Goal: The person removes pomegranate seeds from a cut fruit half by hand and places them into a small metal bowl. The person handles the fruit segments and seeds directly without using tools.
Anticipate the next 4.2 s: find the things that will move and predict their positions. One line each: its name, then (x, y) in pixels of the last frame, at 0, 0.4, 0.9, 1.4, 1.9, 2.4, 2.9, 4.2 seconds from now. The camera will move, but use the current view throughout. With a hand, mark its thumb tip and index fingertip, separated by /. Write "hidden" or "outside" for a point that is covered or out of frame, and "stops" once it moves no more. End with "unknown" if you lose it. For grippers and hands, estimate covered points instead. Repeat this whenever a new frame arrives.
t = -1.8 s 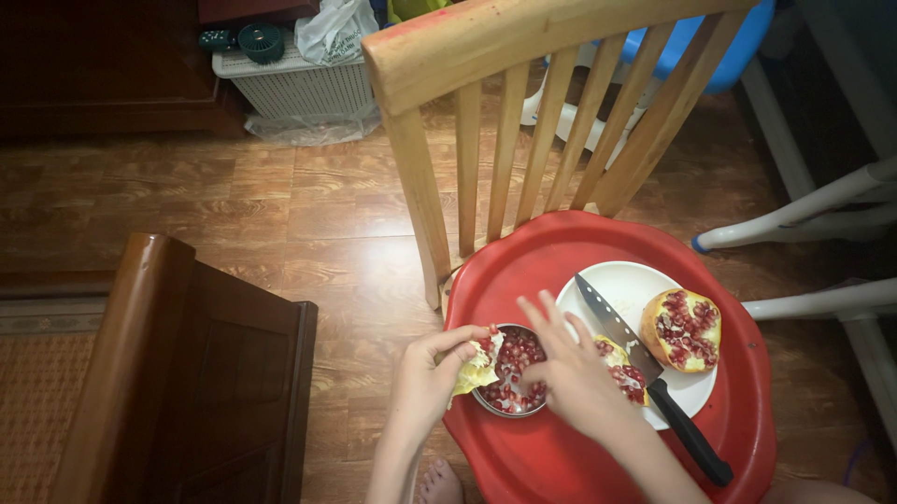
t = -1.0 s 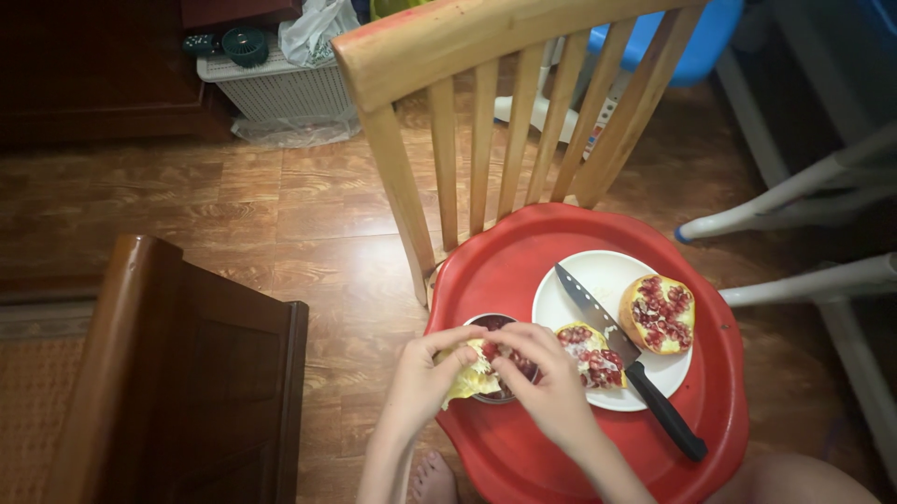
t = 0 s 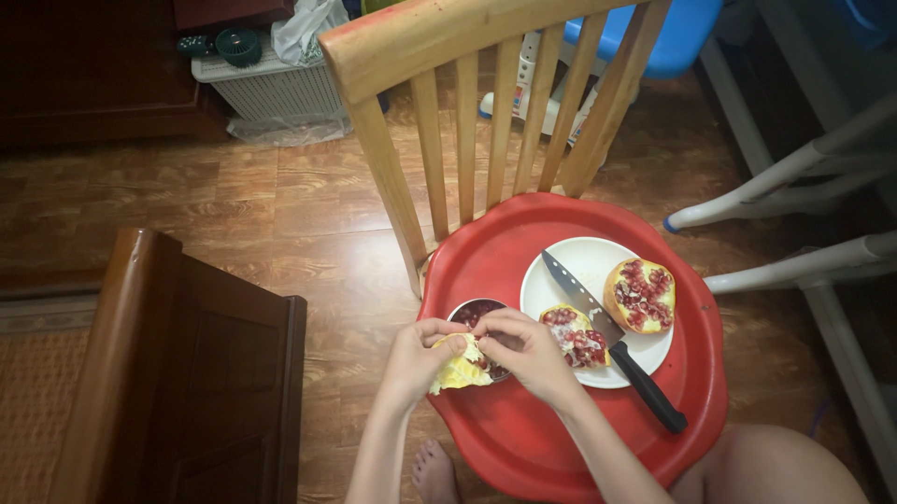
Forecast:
left hand: (462, 340)/(464, 332) (460, 340)/(462, 329) (452, 335)/(453, 326) (449, 332)/(452, 326) stops
right hand: (483, 343)/(476, 337) (487, 340)/(476, 335) (462, 363)/(473, 344) (471, 356)/(473, 337) (485, 344)/(476, 330) (485, 346)/(481, 335) (492, 338)/(486, 331) (587, 294)/(584, 289)

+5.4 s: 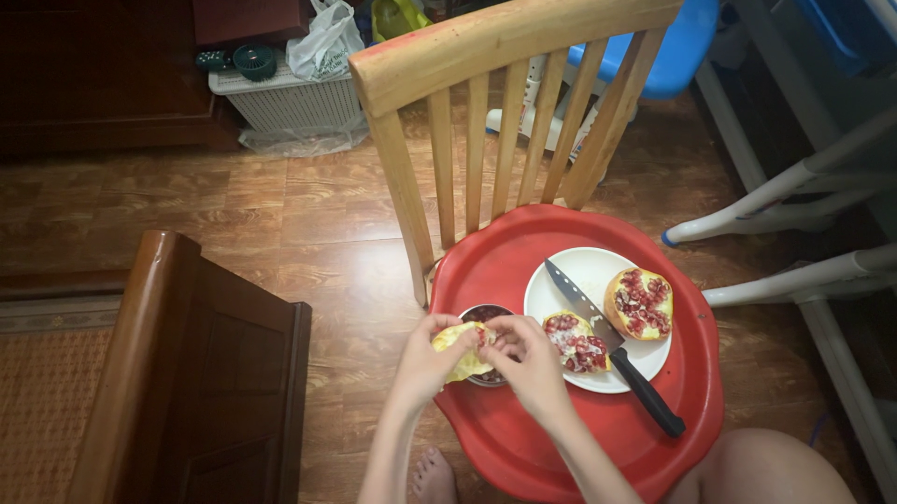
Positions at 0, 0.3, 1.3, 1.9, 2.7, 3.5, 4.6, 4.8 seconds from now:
yellow pomegranate rind piece: (464, 350) (467, 355) (467, 345) (648, 263) (598, 262) stops
left hand: (469, 333)/(462, 326) (476, 345)/(475, 338) (470, 338)/(471, 327) (510, 316)/(503, 308) (574, 346)/(560, 308) (454, 325)/(463, 307) (555, 330)/(542, 325) (563, 331)/(550, 331)
right hand: (481, 353)/(485, 329) (482, 358)/(483, 329) (492, 346)/(489, 323) (665, 268)/(675, 253) (616, 254)/(616, 237) (484, 345)/(486, 335) (583, 353)/(589, 322) (584, 364)/(593, 318)

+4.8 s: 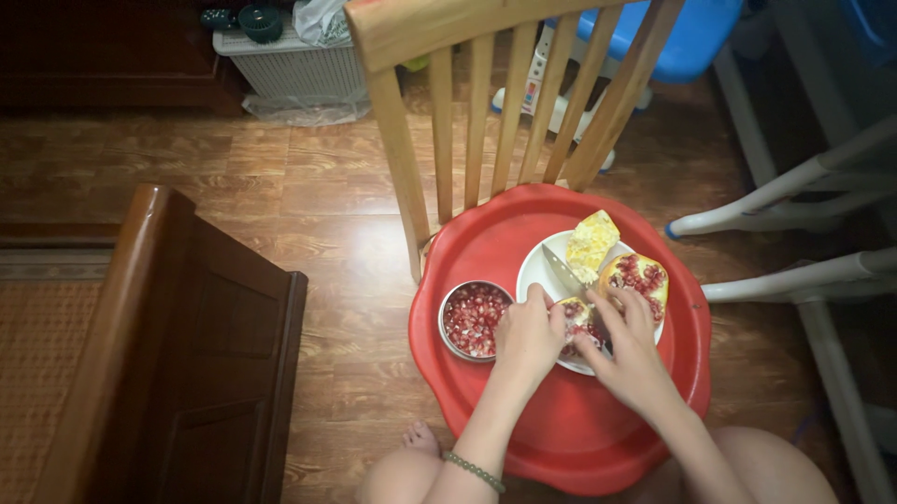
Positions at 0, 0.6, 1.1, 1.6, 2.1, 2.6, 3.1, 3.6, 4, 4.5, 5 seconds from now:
seed-filled pomegranate segment: (579, 326) (576, 322) (555, 271) (530, 267) (528, 265) (511, 298) (512, 305) (513, 301) (519, 296) (515, 301) (513, 306)
left hand: (558, 305)/(544, 305) (546, 286)/(537, 291) (499, 262)/(501, 273) (478, 270)/(480, 278) (477, 264)/(479, 276) (464, 291)/(461, 297) (464, 293)/(469, 296) (466, 295)/(472, 295) (484, 297)/(482, 296) (494, 292)/(491, 288) (500, 298)/(494, 295)
right hand: (576, 339)/(589, 293) (572, 369)/(593, 299) (550, 324)/(593, 238) (553, 289)/(564, 237) (558, 278)/(558, 240) (532, 311)/(527, 274) (534, 300)/(518, 284) (533, 302)/(521, 278) (534, 306)/(530, 268) (531, 311)/(526, 273) (532, 316)/(520, 279)

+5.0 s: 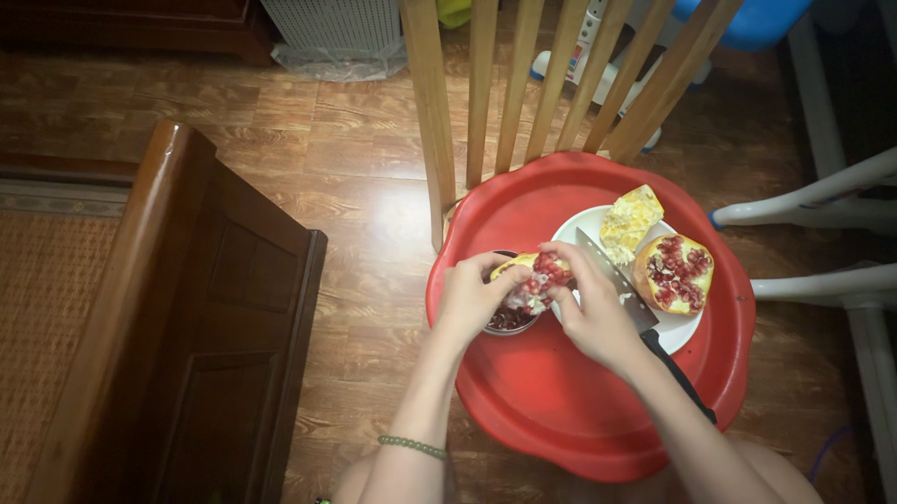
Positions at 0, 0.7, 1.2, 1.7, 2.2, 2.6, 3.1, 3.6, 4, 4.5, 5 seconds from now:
seed-filled pomegranate segment: (534, 279) (542, 273) (536, 274) (535, 274) (521, 264) (515, 261) (512, 261) (509, 262) (512, 261) (534, 268) (541, 265)
left hand: (521, 269)/(515, 266) (507, 278)/(517, 264) (490, 263)/(500, 262) (487, 263)/(492, 267) (483, 260)/(487, 266) (482, 263)/(489, 268) (477, 262)/(483, 262) (464, 260)/(473, 260) (467, 259)/(475, 259) (482, 259)/(492, 258) (499, 260)/(512, 255)
right hand: (554, 290)/(545, 250) (566, 282)/(559, 243) (559, 285)/(556, 245) (555, 283)/(550, 243) (515, 294)/(511, 265) (505, 280)/(510, 267) (506, 275)/(509, 266) (597, 275)/(607, 278) (562, 261)/(570, 245) (534, 271)/(554, 245) (540, 272)/(573, 243)

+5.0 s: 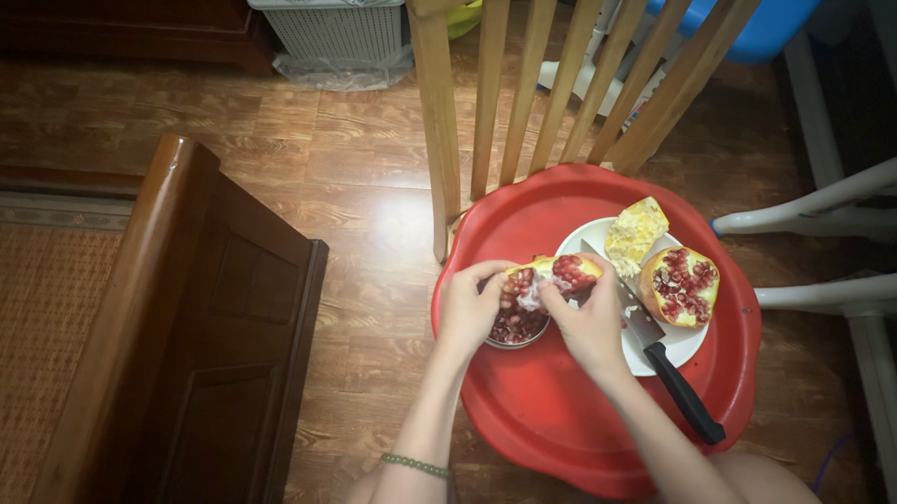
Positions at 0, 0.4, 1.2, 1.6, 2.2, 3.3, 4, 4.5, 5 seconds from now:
seed-filled pomegranate segment: (545, 280) (554, 280) (552, 278) (550, 278) (552, 278) (541, 283) (508, 274) stops
left hand: (503, 275)/(517, 269) (531, 280)/(506, 255) (521, 282)/(515, 254) (502, 287)/(513, 256) (519, 287)/(523, 280) (527, 289)/(508, 257) (474, 277)/(479, 263) (473, 278)/(478, 264) (468, 279)/(476, 271)
right hand: (544, 287)/(578, 257) (542, 290)/(581, 260) (549, 284)/(561, 260) (549, 284)/(575, 251) (548, 285)/(577, 251) (548, 276)/(548, 267) (522, 288)/(550, 260) (523, 283)/(526, 279) (538, 276)/(535, 282)

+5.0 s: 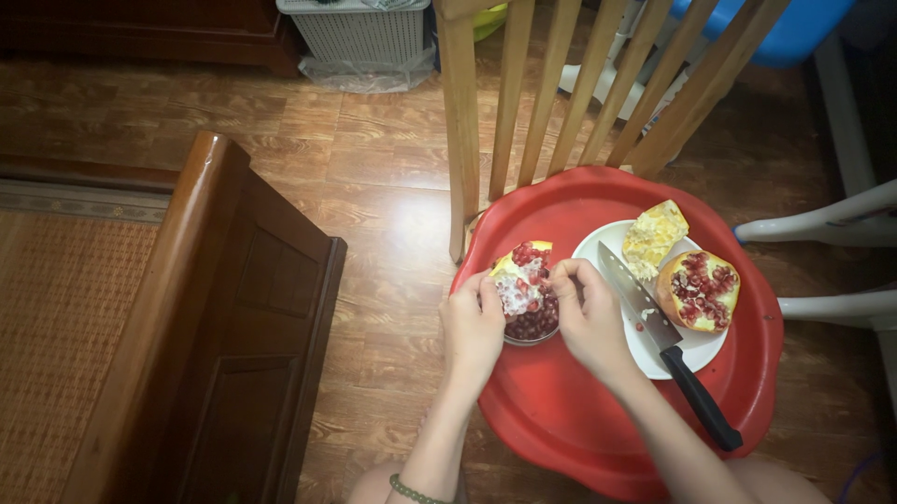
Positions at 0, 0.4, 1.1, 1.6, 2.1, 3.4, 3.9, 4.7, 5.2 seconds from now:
seed-filled pomegranate segment: (521, 277) (519, 276) (531, 264) (598, 262) (630, 272) (542, 261) (505, 269) (511, 274) (513, 272)
left hand: (486, 277)/(494, 269) (485, 275)/(494, 268) (506, 297)/(537, 281) (618, 285)/(609, 277) (628, 289)/(625, 283) (532, 283)/(531, 277) (493, 288)/(498, 286) (491, 289)/(491, 274) (493, 291)/(494, 273)
right hand: (556, 276)/(553, 282) (550, 281)/(545, 287) (566, 275)/(557, 278) (623, 273)/(611, 279) (644, 292)/(638, 302) (559, 309)/(562, 293) (517, 309)/(513, 270) (518, 301)/(523, 286) (516, 293)/(521, 283)

